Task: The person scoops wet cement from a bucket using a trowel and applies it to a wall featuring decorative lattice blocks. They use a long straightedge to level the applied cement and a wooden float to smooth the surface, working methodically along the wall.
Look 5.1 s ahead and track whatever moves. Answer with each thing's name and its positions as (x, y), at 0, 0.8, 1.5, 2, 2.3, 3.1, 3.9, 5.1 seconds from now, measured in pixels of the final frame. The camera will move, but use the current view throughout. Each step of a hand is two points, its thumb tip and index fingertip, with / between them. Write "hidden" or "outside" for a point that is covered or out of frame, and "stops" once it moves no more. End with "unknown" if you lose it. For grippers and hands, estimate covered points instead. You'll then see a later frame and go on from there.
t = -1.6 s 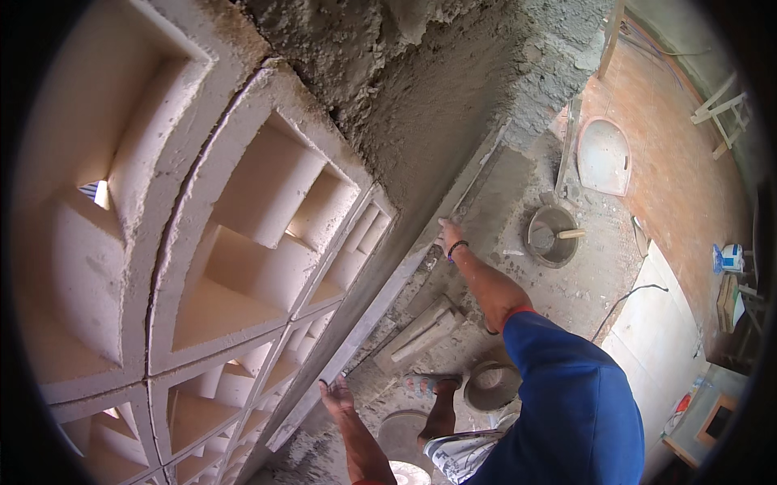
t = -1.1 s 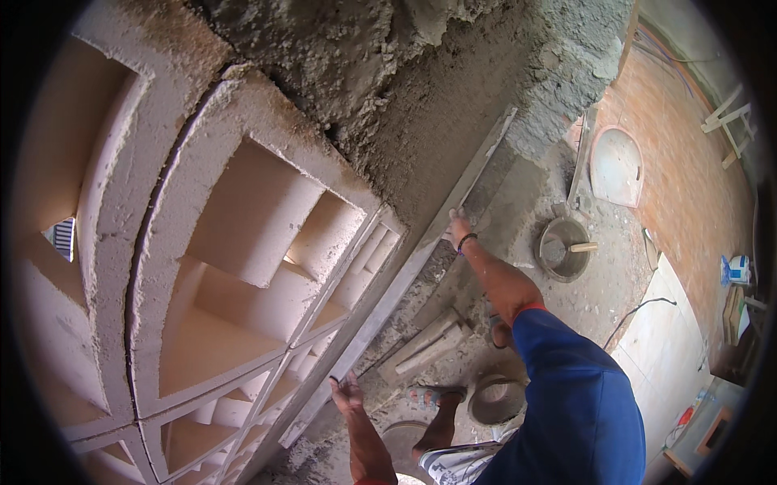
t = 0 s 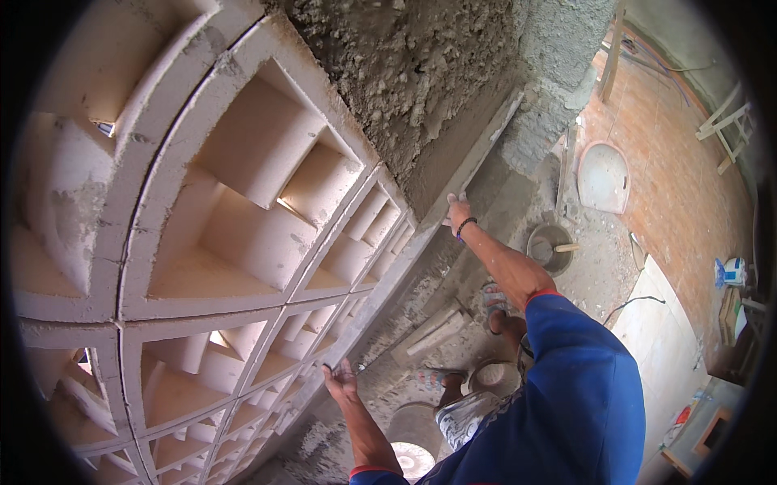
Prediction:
long aluminum straightedge: (410, 256) (398, 247) (380, 257) (357, 262) (339, 264) (273, 277) (428, 324) (458, 311)
left hand: (319, 367)/(326, 361) (293, 382)/(301, 376) (272, 396)/(280, 389) (250, 410)/(258, 402) (232, 422)/(242, 415) (196, 446)/(203, 434) (294, 447)/(299, 435) (377, 392)/(382, 388)
right hand: (449, 195)/(464, 193) (444, 179)/(462, 176) (435, 167)/(456, 166) (423, 158)/(448, 158) (410, 155)/(440, 153) (344, 147)/(396, 135) (491, 259)/(493, 245) (487, 272)/(492, 272)

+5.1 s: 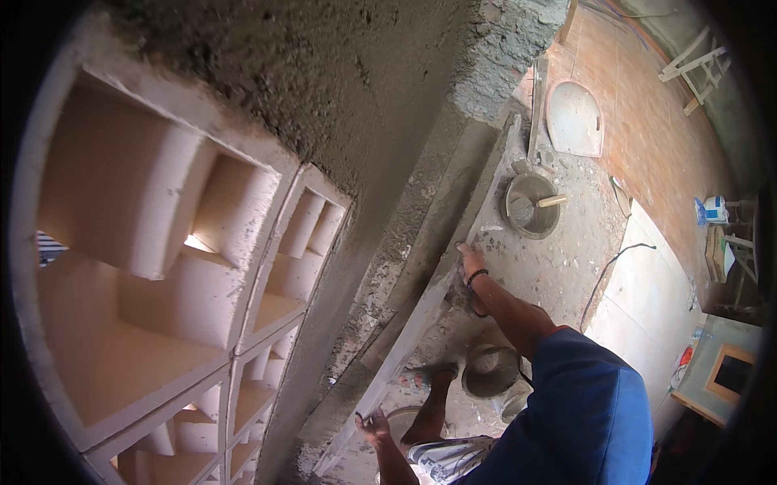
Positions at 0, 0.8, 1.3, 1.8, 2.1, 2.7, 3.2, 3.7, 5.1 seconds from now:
long aluminum straightedge: (431, 301) (369, 254) (364, 244) (349, 244) (346, 244) (335, 251) (334, 234) (301, 245) (102, 203)
left hand: (353, 416)/(358, 409) (308, 385)/(311, 378) (293, 397)/(295, 386) (270, 419)/(274, 407) (266, 428)/(269, 416) (261, 427)/(264, 419) (251, 440)/(256, 428) (231, 469)/(235, 455) outside
right hand: (459, 245)/(465, 244) (397, 193)/(404, 195) (396, 173)/(408, 172) (389, 152)/(408, 150) (389, 148)/(411, 150) (404, 112)/(409, 125) (394, 113)/(401, 122) (378, 86)/(388, 107) outside

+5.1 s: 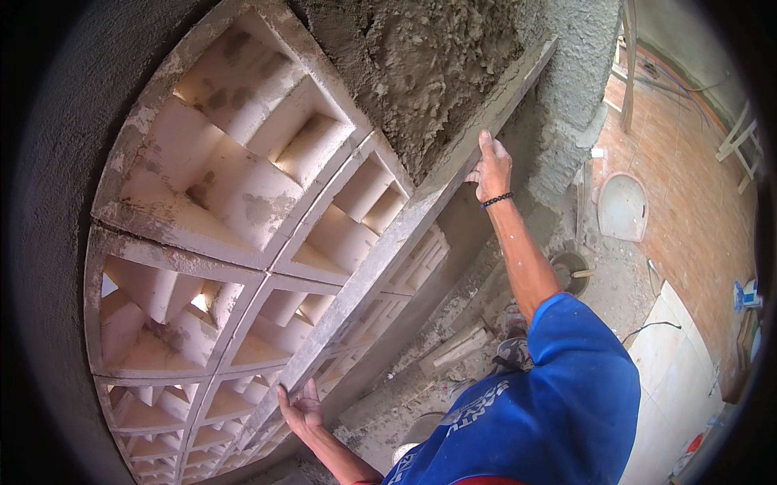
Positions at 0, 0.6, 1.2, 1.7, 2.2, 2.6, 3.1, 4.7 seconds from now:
long aluminum straightedge: (404, 230) (396, 227) (387, 221) (379, 200) (363, 162) (327, 158) (279, 174) (480, 348)
left hand: (276, 387)/(282, 379) (267, 395)/(274, 388) (260, 395)/(268, 386) (253, 395)/(262, 387) (232, 386)/(238, 374) (204, 385)/(212, 371) (182, 399)/(188, 385) (389, 417)/(394, 415)
right hand: (484, 133)/(477, 139) (470, 136)/(468, 148) (467, 116)/(463, 131) (467, 85)/(466, 102) (476, 10)/(472, 35) outside/(463, 12) outside/(443, 0) (520, 303)/(520, 303)

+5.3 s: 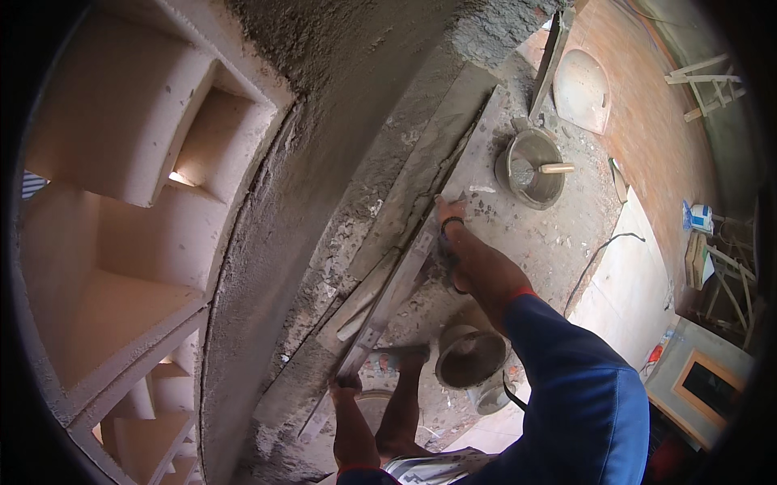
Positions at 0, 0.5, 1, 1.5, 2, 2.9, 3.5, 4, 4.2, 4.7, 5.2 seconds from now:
long aluminum straightedge: (413, 257) (412, 275) (398, 274) (358, 249) (339, 201) (338, 173) (313, 184) (344, 239) (353, 247) (343, 223) (346, 211)
left hand: (326, 377)/(337, 371) (315, 424)/(321, 413) (318, 409)/(324, 405) (293, 403)/(296, 391) (265, 359)/(268, 348) (249, 373)/(253, 357) (238, 397)/(241, 379) (254, 401)/(256, 386) (268, 383)/(271, 372) (277, 343)/(282, 335) (280, 328)/(286, 323)
right hand: (436, 197)/(462, 201) (458, 192)/(467, 195) (428, 192)/(458, 195) (395, 173)/(401, 169) (378, 135)/(381, 136) (381, 90)/(394, 95) (366, 73)/(402, 76) (399, 163)/(411, 153) (395, 179)/(405, 174) (374, 159)/(389, 160) (374, 149)/(389, 153)

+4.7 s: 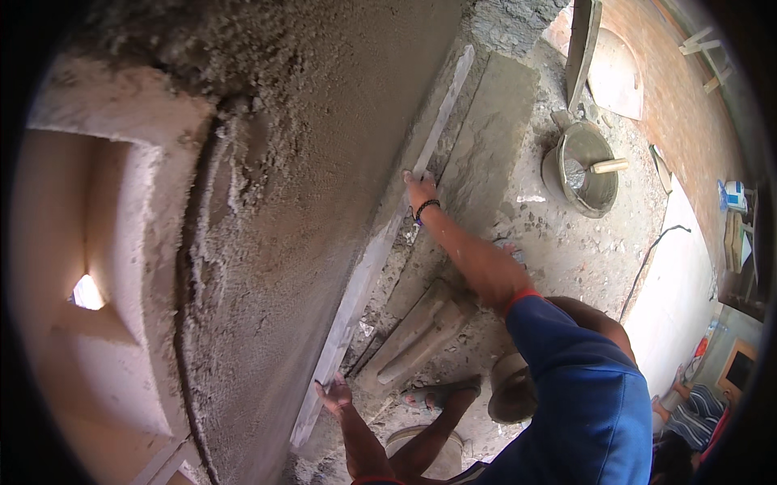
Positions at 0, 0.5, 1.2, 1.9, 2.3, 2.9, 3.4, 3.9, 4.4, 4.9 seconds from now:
long aluminum straightedge: (378, 251) (379, 236) (365, 227) (366, 207) (372, 213) (371, 226) (365, 242) (369, 220) (357, 262) (361, 228)
left hand: (313, 384)/(318, 374) (316, 368)/(322, 360) (301, 388)/(304, 374) (301, 385)/(302, 369) (313, 365)/(316, 352) (310, 369)/(312, 357) (306, 374)/(309, 363) (307, 368)/(310, 354) (303, 385)/(307, 373) (304, 375)/(307, 361)
right hand: (406, 173)/(422, 173) (404, 161)/(422, 164) (404, 137)/(411, 136) (408, 127)/(425, 118) (412, 130)/(425, 124) (404, 154)/(416, 146) (394, 168)/(408, 160) (403, 147)/(417, 139) (383, 202)/(398, 191) (391, 161)/(409, 148)

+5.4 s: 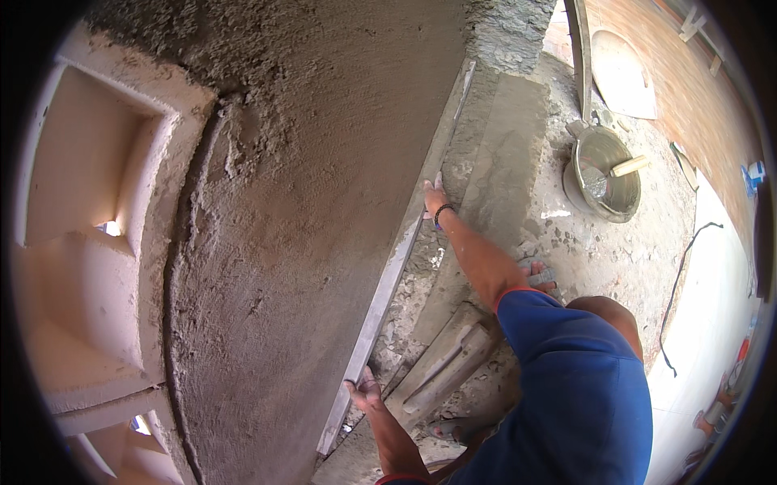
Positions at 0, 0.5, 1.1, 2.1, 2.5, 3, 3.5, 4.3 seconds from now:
long aluminum straightedge: (399, 256) (382, 266) (332, 243) (320, 299) (336, 279) (299, 268) (199, 227) hidden
left hand: (341, 381)/(347, 371) (317, 410)/(324, 399) (272, 449)/(280, 432) outside (251, 480)/(262, 464) outside/(242, 469) outside unknown
right hand: (426, 181)/(440, 174) (415, 182)/(434, 169) (379, 93)/(418, 74) (389, 64)/(456, 69) (398, 127)/(429, 127) (371, 81)/(418, 82) outside/(399, 0) unknown

